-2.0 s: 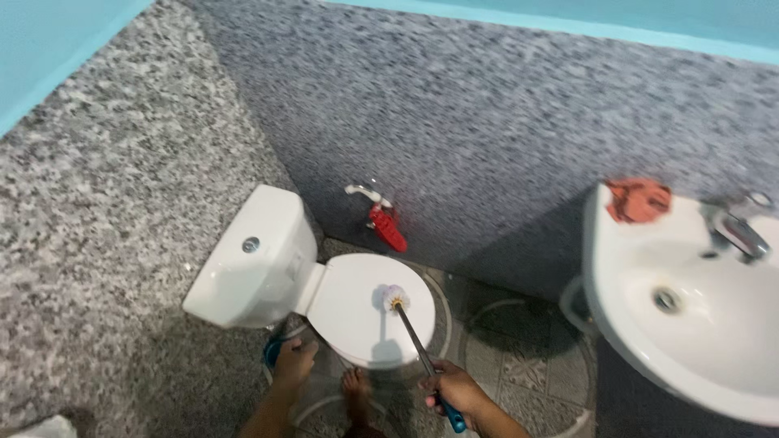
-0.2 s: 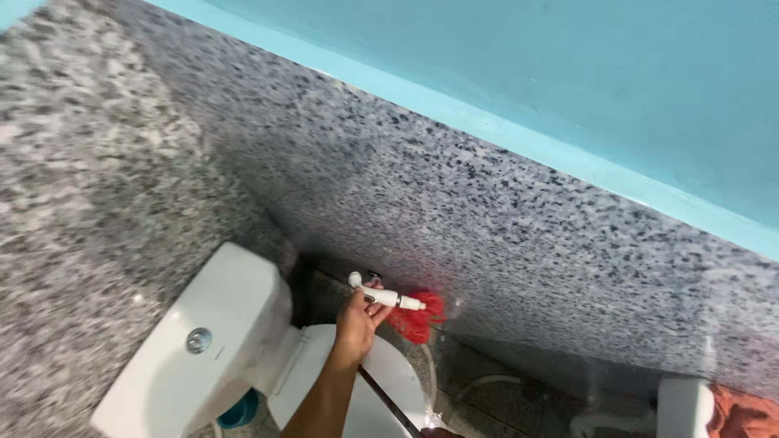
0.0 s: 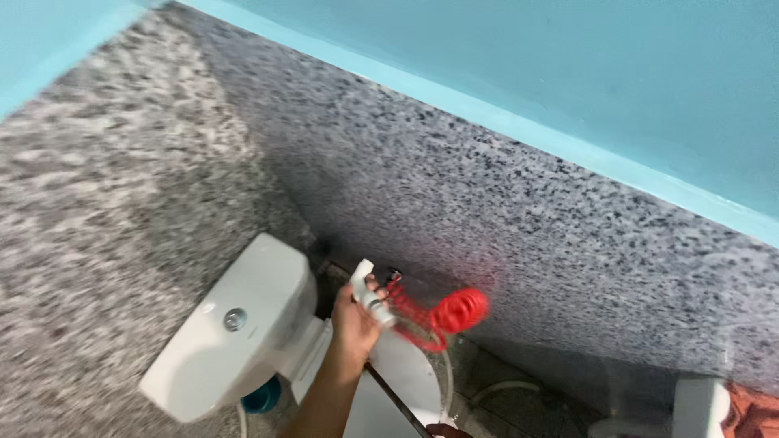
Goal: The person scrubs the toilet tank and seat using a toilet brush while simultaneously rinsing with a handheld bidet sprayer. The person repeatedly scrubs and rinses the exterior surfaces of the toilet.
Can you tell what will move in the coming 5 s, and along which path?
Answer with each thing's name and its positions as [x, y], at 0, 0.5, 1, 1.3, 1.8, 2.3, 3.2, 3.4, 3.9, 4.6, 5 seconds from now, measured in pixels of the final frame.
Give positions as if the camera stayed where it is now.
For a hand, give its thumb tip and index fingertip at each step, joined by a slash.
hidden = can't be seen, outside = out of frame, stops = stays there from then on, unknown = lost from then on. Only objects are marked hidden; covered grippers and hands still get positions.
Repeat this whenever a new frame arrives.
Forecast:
toilet brush with long metal handle: [397, 403] [412, 399] [342, 389] outside [220, 431] outside [273, 415] [297, 378] [317, 345] [325, 378] [308, 391]
white bidet sprayer with red coiled hose: [370, 298] [189, 431] outside outside outside outside [207, 433] [218, 422] outside [230, 426] [232, 428]
left hand: [354, 283]/[368, 280] [179, 371]/[217, 395] outside/[183, 425] outside outside outside outside/[228, 421] [221, 433]/[235, 409] outside/[225, 437] outside/[245, 409] outside/[248, 411]
right hand: [420, 419]/[420, 412] [423, 429]/[422, 422] outside/[356, 433] outside outside outside outside outside/[328, 412] [335, 409]/[336, 376] outside/[356, 415] outside/[345, 425]

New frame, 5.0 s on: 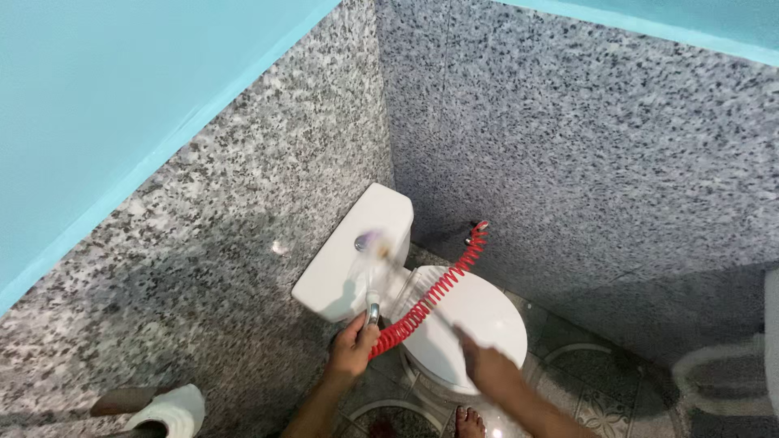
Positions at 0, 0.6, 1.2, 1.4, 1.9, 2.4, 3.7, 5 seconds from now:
toilet brush with long metal handle: [425, 296] [440, 315] [433, 284] [442, 272] [379, 291] [399, 258] [422, 325] [427, 296]
white bidet sprayer with red coiled hose: [371, 316] [378, 318] [391, 314] [379, 308] [355, 311] [355, 334] [369, 344] [371, 319]
left hand: [373, 327]/[376, 313] [377, 331]/[379, 315] [393, 327]/[393, 305] [381, 321]/[380, 302] [358, 321]/[363, 307] [356, 350]/[361, 336] [368, 362]/[365, 339] [372, 332]/[374, 315]
right hand: [462, 344]/[457, 325] [456, 351]/[455, 338] [441, 324]/[446, 291] [445, 322]/[448, 285] [431, 337]/[416, 310] [431, 301]/[426, 283] [435, 337]/[431, 343] [429, 325]/[435, 309]

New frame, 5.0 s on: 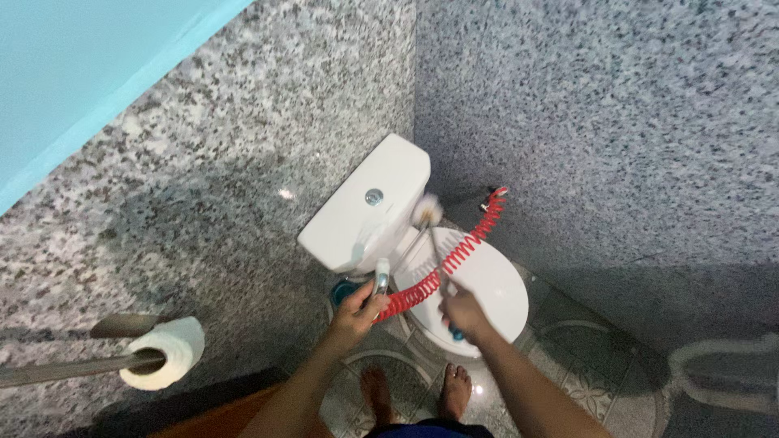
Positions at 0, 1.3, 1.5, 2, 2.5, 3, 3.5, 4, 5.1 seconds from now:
toilet brush with long metal handle: [439, 265] [411, 281] [396, 301] [396, 295] [394, 311] [395, 330] [401, 329] [363, 306] [386, 318]
white bidet sprayer with red coiled hose: [381, 283] [380, 323] [378, 324] [353, 330] [359, 316] [348, 328] [347, 350] [316, 350] [298, 367]
left hand: [382, 297]/[385, 280] [375, 340]/[380, 328] [374, 340]/[384, 327] [346, 344]/[349, 330] [352, 334]/[361, 318] [355, 325]/[360, 334] [347, 359]/[355, 357] [318, 359]/[322, 348] [279, 352]/[304, 338]
right hand: [439, 295]/[446, 279] [406, 307]/[405, 307] [384, 336]/[384, 338] [382, 319]/[387, 315] [384, 345]/[386, 343] [418, 358]/[418, 362] [437, 351]/[429, 340] [404, 343]/[401, 329] [410, 333]/[407, 331]

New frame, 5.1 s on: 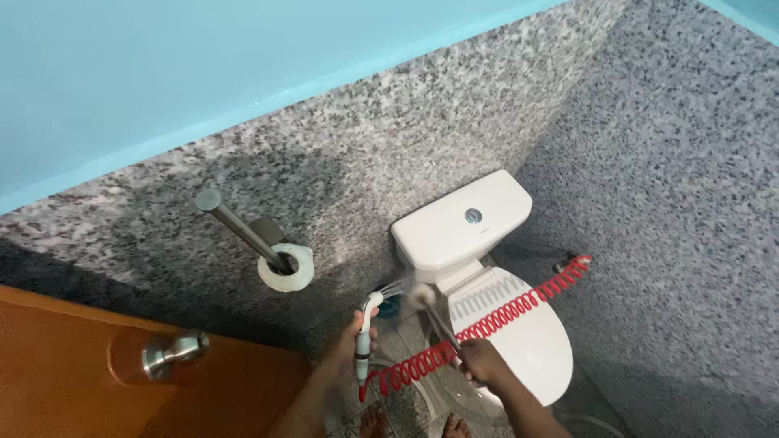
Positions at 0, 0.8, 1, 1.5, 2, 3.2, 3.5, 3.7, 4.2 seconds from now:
toilet brush with long metal handle: [444, 331] [429, 314] [435, 328] [422, 303] [426, 304] [408, 309] [444, 358] [443, 347] [461, 353]
white bidet sprayer with red coiled hose: [364, 333] [373, 323] [371, 318] [377, 316] [373, 317] [373, 316] [373, 313] [375, 313] [398, 318]
left hand: [358, 312]/[375, 313] [368, 321]/[378, 317] [367, 313]/[379, 304] [373, 308]/[385, 299] [370, 310]/[379, 304] [369, 307]/[381, 301] [369, 304]/[382, 299] [373, 304]/[386, 299] [399, 316]/[407, 313]
right hand: [464, 353]/[458, 352] [465, 362]/[457, 349] [459, 370]/[454, 355] [442, 343]/[440, 329] [450, 359]/[450, 346] [421, 361]/[415, 365] [460, 407]/[459, 399] [464, 401]/[465, 394] [493, 414]/[489, 404]

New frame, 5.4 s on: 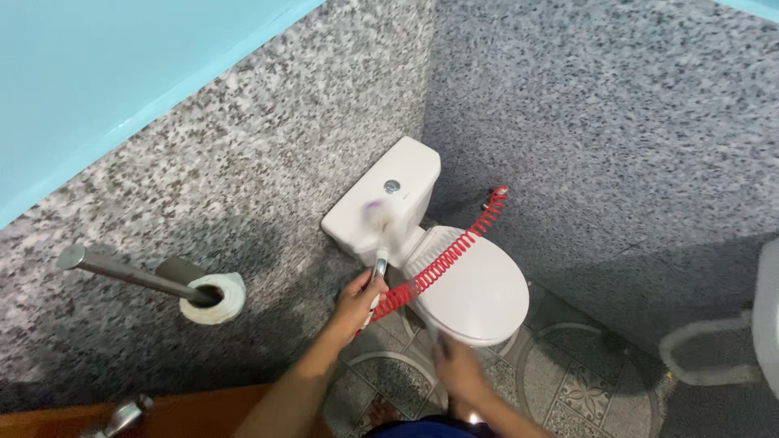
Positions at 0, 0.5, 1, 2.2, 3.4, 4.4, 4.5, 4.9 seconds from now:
toilet brush with long metal handle: [411, 292] [417, 277] [452, 278] [452, 278] [467, 231] [460, 183] [456, 183] [467, 228]
white bidet sprayer with red coiled hose: [377, 277] [370, 266] [411, 257] [423, 233] [420, 219] [433, 229] [425, 234] [435, 229]
left hand: [381, 280]/[386, 282] [373, 268]/[378, 261] [414, 253]/[417, 250] [426, 233]/[427, 226] [425, 215]/[427, 213] [439, 222]/[441, 237] [429, 232]/[424, 236] [440, 225]/[441, 232]
right hand: [433, 342]/[438, 325] [447, 344]/[446, 333] [476, 321]/[473, 317] [467, 331]/[467, 315] [489, 281]/[484, 274] [478, 208]/[476, 212] [468, 207]/[470, 206] [479, 254]/[470, 260]

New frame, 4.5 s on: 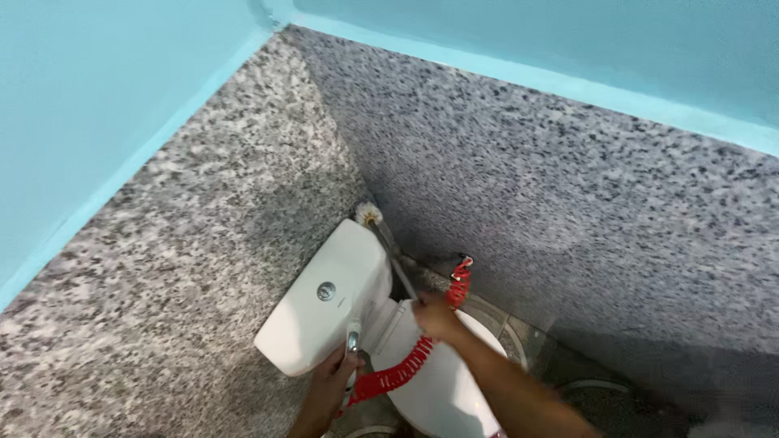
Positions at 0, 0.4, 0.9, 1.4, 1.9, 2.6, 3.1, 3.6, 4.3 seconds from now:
toilet brush with long metal handle: [398, 268] [411, 324] [407, 292] [415, 284] [420, 278] [430, 287] [425, 300] [419, 297] [418, 331]
white bidet sprayer with red coiled hose: [352, 352] [355, 353] [371, 337] [379, 330] [372, 310] [398, 341] [388, 345] [391, 325] [386, 345]
left hand: [352, 353]/[354, 350] [358, 352]/[367, 351] [375, 336]/[385, 336] [383, 333]/[390, 338] [375, 309]/[382, 306] [396, 345]/[392, 338] [391, 351]/[386, 343] [393, 332]/[390, 324] [387, 346]/[388, 343]
right hand: [412, 298]/[417, 293] [421, 364]/[417, 363] [419, 332]/[415, 333] [435, 319]/[437, 311] [435, 296]/[439, 295] [441, 302]/[444, 309] [440, 321]/[443, 333] [428, 330]/[429, 341] [428, 363]/[433, 365]

